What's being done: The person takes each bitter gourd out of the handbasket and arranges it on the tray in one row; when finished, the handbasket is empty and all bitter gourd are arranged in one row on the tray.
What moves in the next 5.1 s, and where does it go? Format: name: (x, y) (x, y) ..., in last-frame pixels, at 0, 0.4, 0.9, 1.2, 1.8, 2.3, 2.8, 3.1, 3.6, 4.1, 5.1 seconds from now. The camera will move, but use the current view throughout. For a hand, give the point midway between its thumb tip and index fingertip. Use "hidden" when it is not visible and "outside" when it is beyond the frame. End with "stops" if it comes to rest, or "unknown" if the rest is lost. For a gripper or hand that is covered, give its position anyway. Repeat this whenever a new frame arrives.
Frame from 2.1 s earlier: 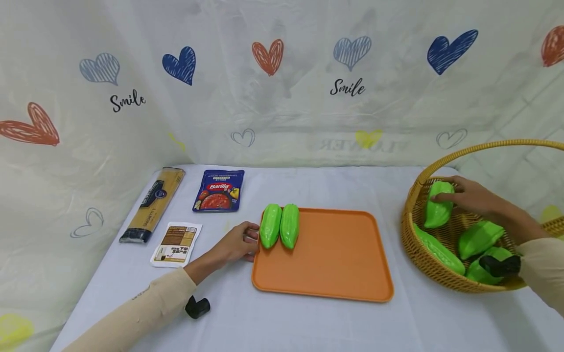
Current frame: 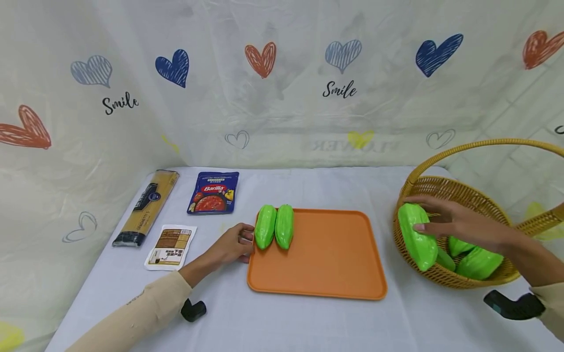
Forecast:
green bitter gourd: (417, 237) (396, 238) (367, 243) (354, 241) (339, 238) (322, 232) (312, 230) (306, 227) stops
right hand: (419, 214) (396, 217) (369, 223) (356, 222) (341, 220) (326, 216) (316, 214) (311, 212) (309, 212) (312, 210) (345, 215)

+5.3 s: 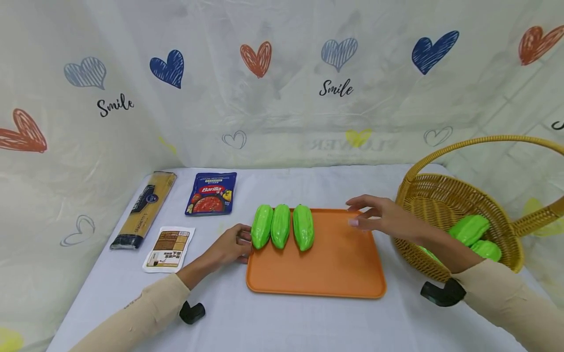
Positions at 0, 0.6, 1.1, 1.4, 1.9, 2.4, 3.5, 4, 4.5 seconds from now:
green bitter gourd: (469, 230) (469, 230) (469, 230) (469, 230) (469, 230) (467, 231) (447, 227) (445, 228) (442, 220)
right hand: (357, 214) (407, 219) (437, 205) (447, 198) (465, 201) (458, 201) (449, 210) (446, 210) (443, 202)

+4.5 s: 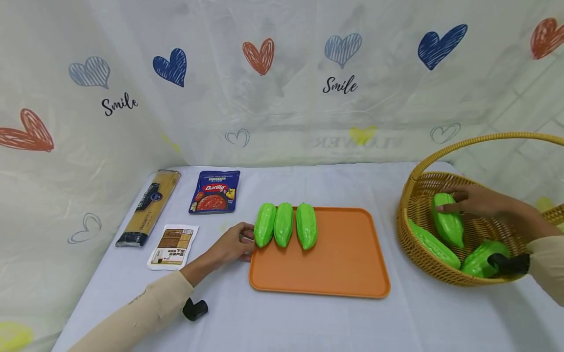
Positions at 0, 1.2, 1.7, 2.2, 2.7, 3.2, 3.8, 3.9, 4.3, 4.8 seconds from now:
green bitter gourd: (448, 220) (444, 226) (437, 233) (419, 239) (399, 241) (379, 239) (361, 240) (358, 239) (350, 240) (343, 238)
right hand: (450, 201) (447, 200) (438, 207) (420, 212) (399, 216) (379, 216) (360, 217) (357, 217) (350, 218) (343, 218)

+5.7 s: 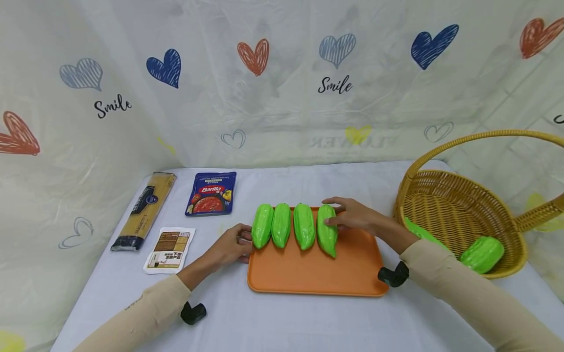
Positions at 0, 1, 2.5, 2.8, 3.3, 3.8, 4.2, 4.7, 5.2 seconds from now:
green bitter gourd: (426, 236) (426, 236) (426, 236) (426, 236) (426, 236) (426, 236) (442, 244) (439, 241) (437, 238)
right hand: (331, 212) (328, 210) (377, 205) (404, 208) (428, 207) (421, 216) (418, 223) (418, 223) (418, 215)

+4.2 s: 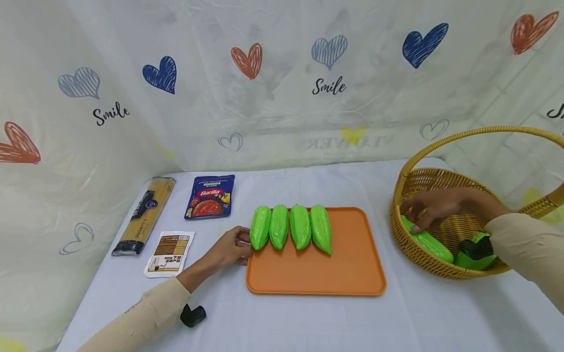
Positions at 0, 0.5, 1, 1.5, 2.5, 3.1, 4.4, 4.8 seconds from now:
green bitter gourd: (427, 241) (425, 237) (424, 234) (426, 236) (434, 224) (439, 210) (400, 218) (389, 220)
right hand: (415, 221) (415, 221) (415, 213) (420, 223) (441, 207) (447, 196) (413, 218) (401, 219)

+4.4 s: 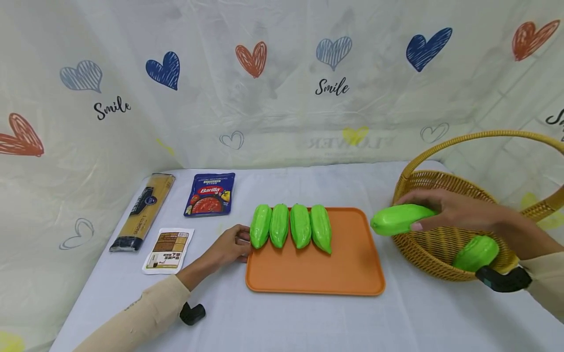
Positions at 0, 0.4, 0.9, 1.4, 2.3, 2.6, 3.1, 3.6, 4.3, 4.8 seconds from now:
green bitter gourd: (402, 219) (391, 221) (378, 231) (370, 239) (356, 246) (352, 242) (347, 236) (341, 229) stops
right hand: (413, 219) (401, 220) (386, 232) (371, 234) (357, 234) (354, 228) (350, 222) (346, 216) (345, 213) (352, 212)

